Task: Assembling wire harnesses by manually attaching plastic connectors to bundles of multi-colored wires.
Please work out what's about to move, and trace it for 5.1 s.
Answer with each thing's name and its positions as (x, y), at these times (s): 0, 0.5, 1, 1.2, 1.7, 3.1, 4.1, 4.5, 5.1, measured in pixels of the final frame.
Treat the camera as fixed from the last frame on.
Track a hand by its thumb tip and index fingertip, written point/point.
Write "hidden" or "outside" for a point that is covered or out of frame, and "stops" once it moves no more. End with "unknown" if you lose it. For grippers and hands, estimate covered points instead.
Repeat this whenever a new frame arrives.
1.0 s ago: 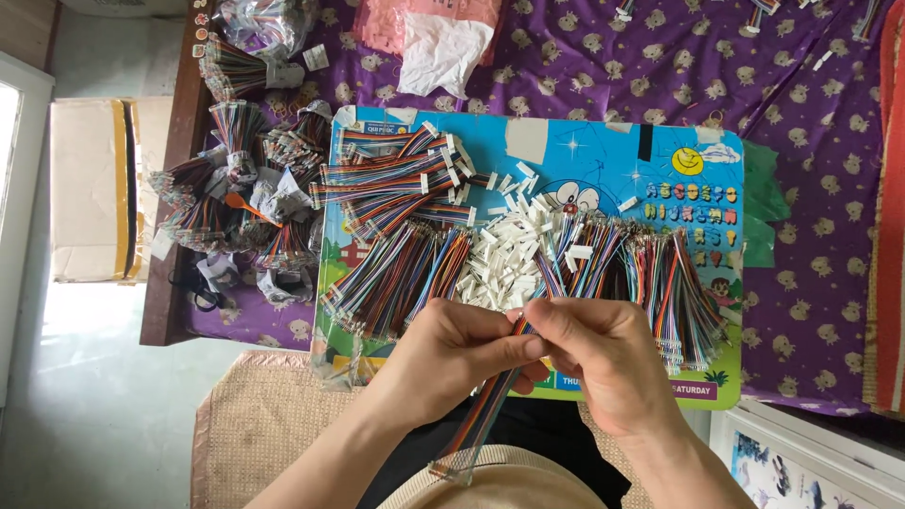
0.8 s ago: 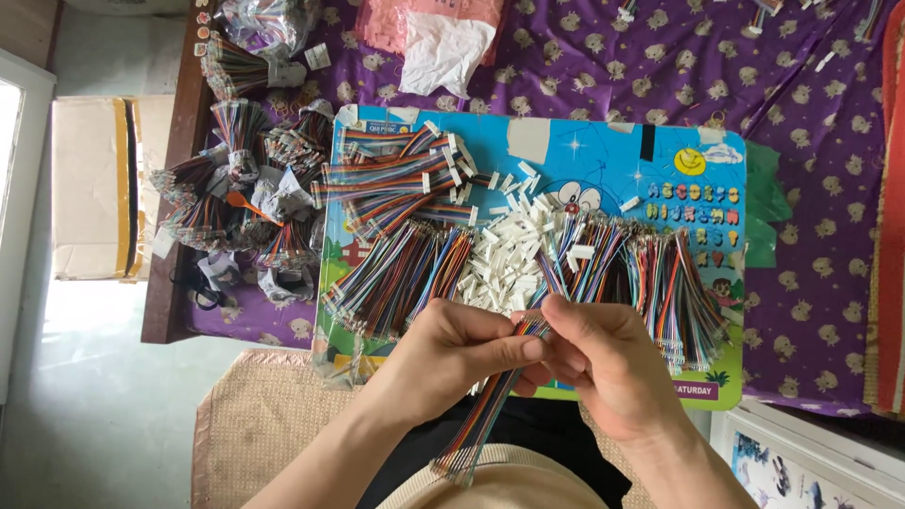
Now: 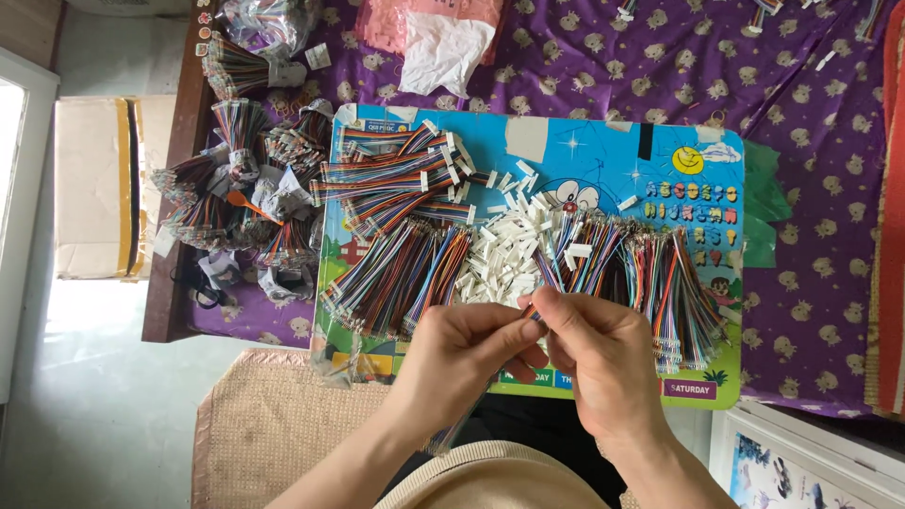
multi-colored ribbon wire bundle: (482, 387) (478, 386) (456, 384) (460, 400) (463, 404) (438, 395) (432, 405) (434, 394) (451, 381)
white plastic connector: hidden hidden (520, 344) (520, 345) (537, 365) (538, 380) (521, 380) (523, 368) (517, 367)
left hand: (538, 330)/(541, 352) (529, 332)/(536, 360) (508, 336)/(518, 354) (509, 365)/(512, 385) (522, 381)/(523, 403) (511, 393)/(503, 415) (510, 390)/(496, 411) (512, 384)/(498, 410) (490, 355)/(485, 370)
right hand: (544, 297)/(522, 304) (555, 303)/(573, 368) (548, 321)/(534, 312) (528, 336)/(513, 306) (527, 377)/(512, 347) (549, 381)/(533, 364) (519, 384)/(515, 381) (521, 382)/(519, 374) (520, 375)/(516, 358)

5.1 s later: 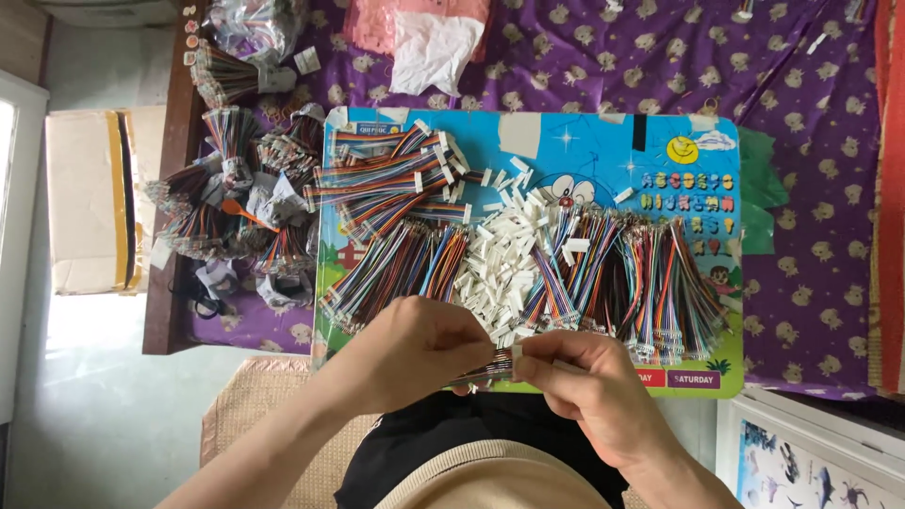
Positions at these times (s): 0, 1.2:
multi-colored ribbon wire bundle: (450, 379) (385, 163)
white plastic connector: (516, 362) (441, 158)
left hand: (487, 351)/(483, 367) (410, 197)/(409, 199)
right hand: (519, 370)/(514, 354) (557, 310)/(573, 297)

